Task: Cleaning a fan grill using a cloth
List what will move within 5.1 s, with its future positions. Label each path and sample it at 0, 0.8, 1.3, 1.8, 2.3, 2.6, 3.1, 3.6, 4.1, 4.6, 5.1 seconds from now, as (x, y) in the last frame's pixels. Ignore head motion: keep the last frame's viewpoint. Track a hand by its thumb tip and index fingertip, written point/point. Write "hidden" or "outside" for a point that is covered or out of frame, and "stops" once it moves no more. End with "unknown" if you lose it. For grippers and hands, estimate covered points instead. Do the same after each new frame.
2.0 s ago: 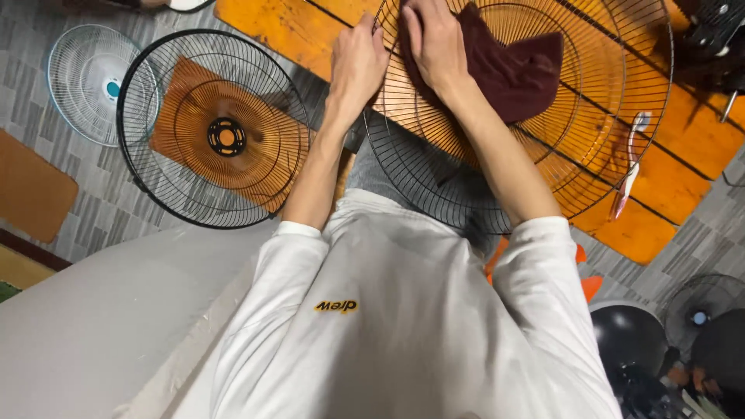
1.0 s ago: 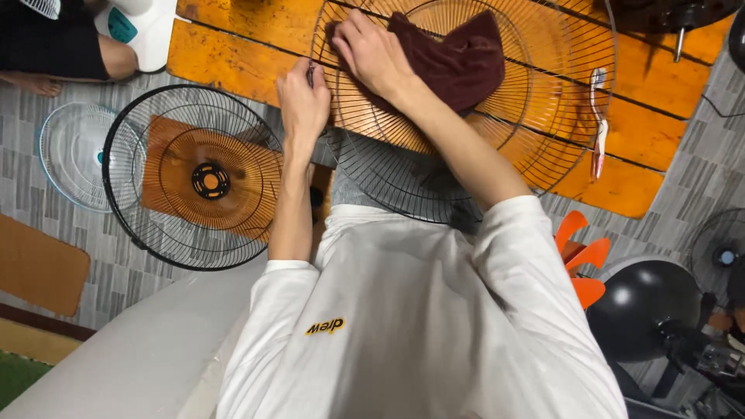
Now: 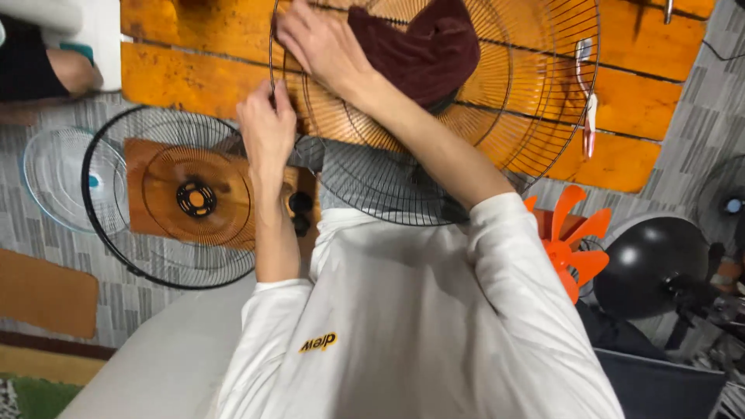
large black wire fan grill: (431, 77) (432, 66) (431, 66) (432, 64) (435, 61) (437, 61) (433, 65) stops
left hand: (279, 79)/(282, 98) (268, 55)/(271, 65) (268, 59)/(272, 74) (267, 66)/(271, 78) (271, 72)/(275, 83) (270, 75)/(276, 88) (274, 48)/(276, 44) (273, 50)/(272, 42) (270, 60)/(272, 50) (270, 60)/(269, 50) (277, 24)/(279, 21)
right hand: (283, 28)/(287, 24) (290, 25)/(296, 20) (282, 18)/(285, 14) (292, 24)/(298, 21) (284, 18)/(291, 15) (305, 11)/(305, 14) (283, 10)/(287, 8) (283, 12)/(292, 8) (307, 10)/(309, 12) (281, 7)/(289, 4) (280, 2)/outside

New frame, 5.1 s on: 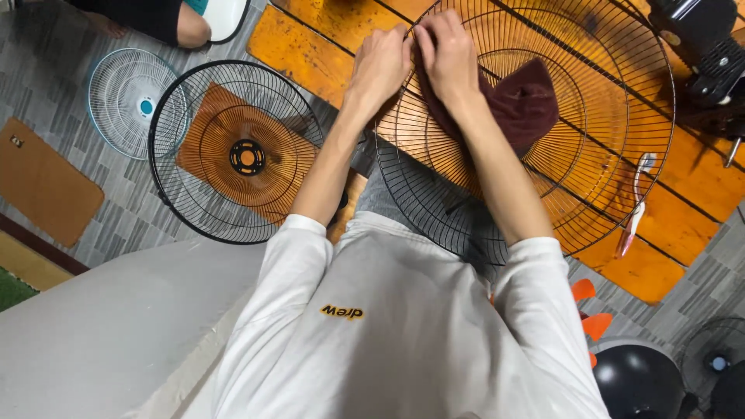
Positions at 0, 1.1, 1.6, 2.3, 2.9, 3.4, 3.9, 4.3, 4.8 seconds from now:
maroon cloth: (508, 105) (489, 78) (502, 89) (505, 87) (503, 88) (504, 88) (504, 87) (503, 90) (498, 86)
left hand: (409, 44)/(409, 42) (403, 45)/(404, 45) (403, 48)/(403, 48) (401, 50)/(400, 45) (399, 54)/(398, 55) (387, 68)/(389, 66) (403, 54)/(393, 51) (402, 47)/(402, 43) (402, 48)/(404, 47)
right hand: (421, 28)/(426, 28) (467, 46)/(465, 14) (422, 35)/(424, 32) (429, 40)/(431, 40) (429, 25)/(431, 26) (423, 37)/(426, 35) (428, 50)/(429, 47) (424, 53)/(440, 38) unknown

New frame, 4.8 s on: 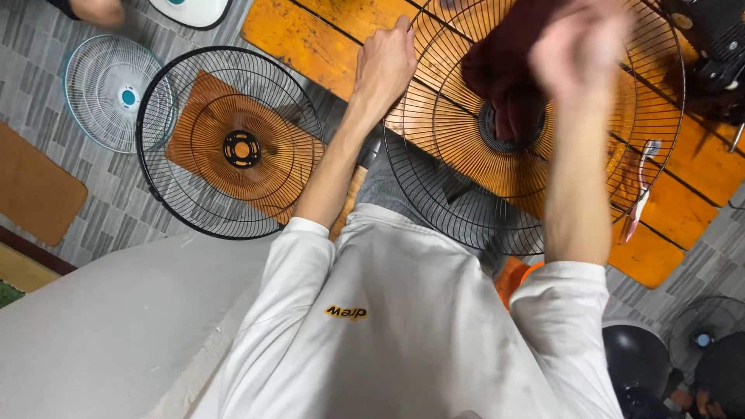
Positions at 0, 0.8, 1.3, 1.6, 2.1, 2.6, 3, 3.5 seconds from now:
left hand: (409, 34)/(410, 32) (408, 38)/(405, 34) (404, 46)/(403, 45) (403, 46)/(403, 47) (401, 48)/(401, 42) (398, 55)/(399, 53) (397, 58)/(398, 54) (415, 17)/(423, 7)

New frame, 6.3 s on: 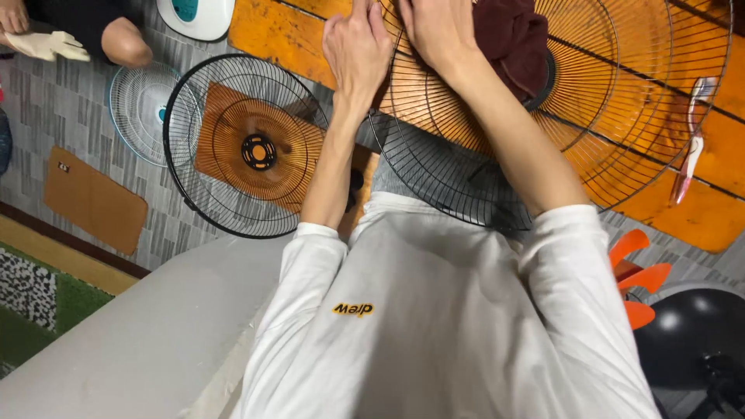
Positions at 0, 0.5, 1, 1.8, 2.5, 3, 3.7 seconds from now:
left hand: (371, 5)/outside (377, 21)/(376, 39) (368, 33)/(372, 46) (376, 11)/(377, 19) (375, 18)/(376, 22) stops

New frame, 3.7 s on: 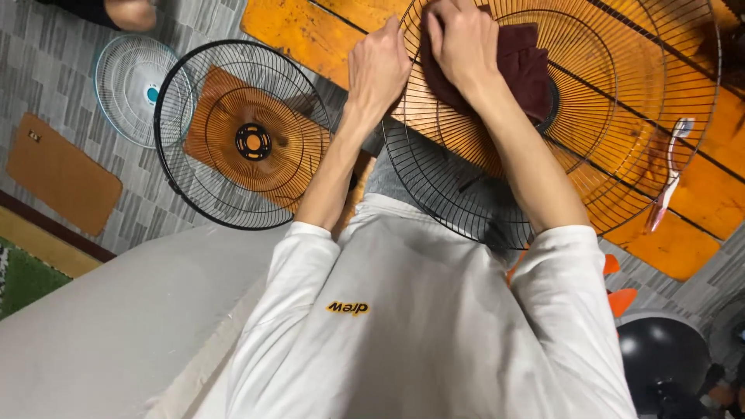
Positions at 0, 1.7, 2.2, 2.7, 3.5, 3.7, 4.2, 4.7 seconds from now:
maroon cloth: (501, 70) hidden (480, 74) (490, 76) (486, 75) stops

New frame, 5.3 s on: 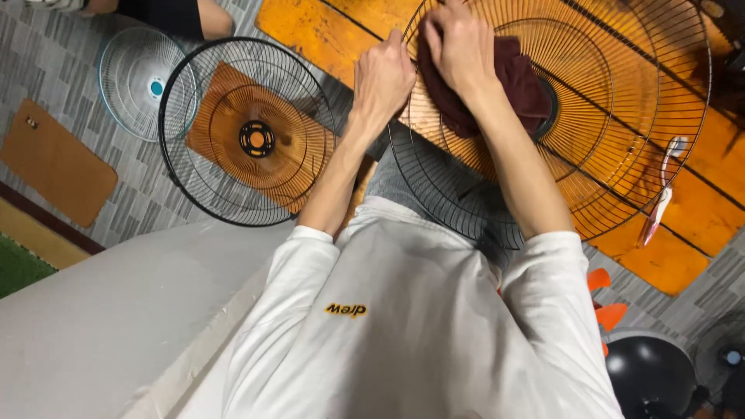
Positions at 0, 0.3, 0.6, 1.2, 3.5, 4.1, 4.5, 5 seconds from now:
maroon cloth: (489, 80) (487, 79) (488, 85) (486, 88) hidden (483, 94) (484, 97) (486, 101)
left hand: (398, 50)/(401, 49) (394, 52)/(396, 40) (407, 42)/(404, 37) (407, 37)/(404, 35) (402, 41)/(408, 29) (404, 49)/(404, 45) stops

